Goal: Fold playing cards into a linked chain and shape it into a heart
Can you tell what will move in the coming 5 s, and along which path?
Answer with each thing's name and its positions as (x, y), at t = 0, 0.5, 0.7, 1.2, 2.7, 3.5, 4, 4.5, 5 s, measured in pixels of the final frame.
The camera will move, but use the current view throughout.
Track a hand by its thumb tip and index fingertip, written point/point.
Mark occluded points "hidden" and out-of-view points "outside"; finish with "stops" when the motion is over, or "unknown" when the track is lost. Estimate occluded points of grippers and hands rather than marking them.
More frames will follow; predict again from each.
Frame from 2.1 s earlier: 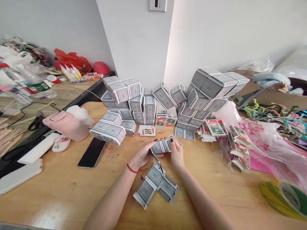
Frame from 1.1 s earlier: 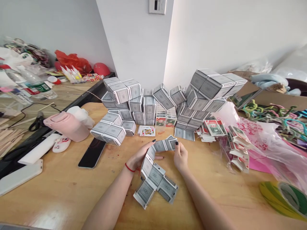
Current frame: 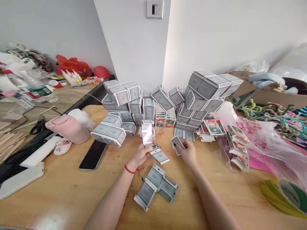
chain of folded playing cards: (152, 146) (149, 141) (150, 141) (151, 142) (152, 143) (155, 147) (155, 148) (156, 151) (157, 151)
ace of spades playing card: (178, 145) (179, 147) (181, 147) (175, 148) (172, 145) (172, 149) (172, 152) (172, 155) (172, 155)
left hand: (154, 146)/(156, 140) (154, 147)/(150, 137) (152, 145)/(148, 136) (151, 145)/(148, 137) (148, 145)/(146, 138) (151, 148)/(151, 143) (153, 149)/(153, 142) (154, 152)/(155, 144) (155, 152)/(155, 144)
right hand: (177, 145)/(181, 146) (181, 145)/(181, 145) (183, 145)/(180, 145) (179, 147)/(179, 140) (175, 148)/(176, 150) (171, 150)/(172, 152) (165, 158)/(167, 144) (165, 161)/(164, 149) (166, 161)/(164, 148)

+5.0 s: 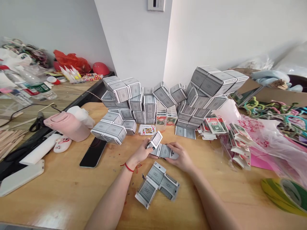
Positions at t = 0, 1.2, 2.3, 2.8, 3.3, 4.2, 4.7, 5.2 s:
ace of spades playing card: (173, 153) (172, 145) (174, 147) (173, 148) (170, 149) stops
left hand: (156, 150)/(155, 142) (156, 149)/(152, 138) (153, 150)/(154, 140) (155, 150)/(154, 139) (156, 148)/(154, 139) (154, 149)/(154, 140) (155, 149)/(154, 141) (152, 143)/(152, 137)
right hand: (167, 159)/(165, 146) (172, 145)/(171, 150) (173, 145)/(168, 140) (174, 144)/(170, 140) (172, 145)/(172, 144) unknown

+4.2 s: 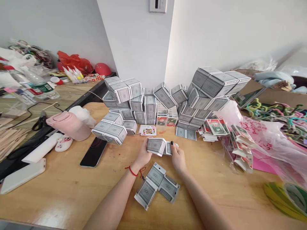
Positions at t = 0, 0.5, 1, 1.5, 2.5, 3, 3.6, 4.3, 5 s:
chain of folded playing cards: (157, 146) (158, 147) (154, 146) (153, 147) (150, 151) (150, 153) (148, 155) (148, 156) (148, 159)
short folded playing card segment: (186, 134) (186, 134) (186, 134) (186, 133) (185, 134) (184, 135) (181, 135) (181, 137) (177, 144)
left hand: (155, 149)/(154, 141) (155, 149)/(154, 141) (152, 143)/(153, 137) unknown

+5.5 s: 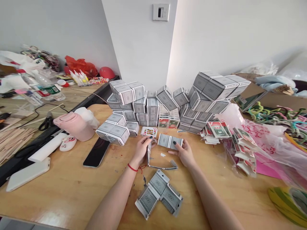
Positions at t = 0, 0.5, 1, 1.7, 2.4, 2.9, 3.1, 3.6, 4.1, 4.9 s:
right hand: (176, 144)/(178, 142) (169, 147)/(169, 146) (170, 146)/(170, 145) (170, 146)/(171, 145) (170, 147)/(170, 146) (169, 147)/(170, 146) (169, 147)/(169, 145) (170, 146)/(169, 146) stops

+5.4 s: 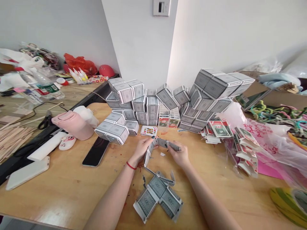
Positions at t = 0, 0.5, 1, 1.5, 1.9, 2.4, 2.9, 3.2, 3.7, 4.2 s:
chain of folded playing cards: (147, 159) (147, 159) (146, 159) (146, 160) (146, 160) (147, 159) (158, 160) (164, 143) (166, 135) (168, 139)
short folded playing card segment: (169, 144) (169, 144) (166, 146) (168, 146) (170, 145) (169, 143) (188, 141) (186, 143) (187, 134) (188, 141)
left hand: (154, 139)/(158, 138) (155, 139)/(158, 139) (155, 139)/(159, 139) (156, 139)/(159, 140) (155, 140)/(159, 141) (155, 138)/(159, 138) (165, 139)/(173, 127) (171, 149)/(182, 128) (172, 136)/(171, 119) (173, 151)/(173, 129)
right hand: (169, 146)/(166, 145) (169, 146)/(166, 145) (168, 147)/(164, 145) (169, 148)/(165, 145) (170, 146)/(166, 145) (171, 145)/(167, 141) (208, 174)/(184, 131) (187, 161)/(177, 133) (184, 149)/(181, 122) (185, 152)/(181, 132)

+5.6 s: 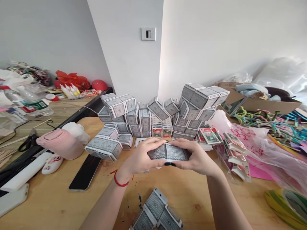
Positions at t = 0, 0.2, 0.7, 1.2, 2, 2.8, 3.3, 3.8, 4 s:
chain of folded playing cards: (162, 152) (164, 149) (164, 151) (163, 152) (166, 150) (168, 144) (168, 146) (172, 148) (173, 148)
left hand: (167, 164)/(168, 142) (169, 165)/(167, 135) (166, 162)/(164, 143) (161, 162)/(161, 145) (160, 156)/(159, 144) (161, 155)/(162, 135) (160, 155)/(160, 135) (154, 143)/(158, 137) (157, 143)/(161, 138)
right hand: (174, 164)/(168, 145) (178, 158)/(172, 140) (181, 157)/(174, 141) (172, 169)/(165, 144) (175, 162)/(169, 143) (185, 152)/(175, 139) (176, 155)/(170, 142) (175, 158)/(169, 144) (171, 156)/(166, 143)

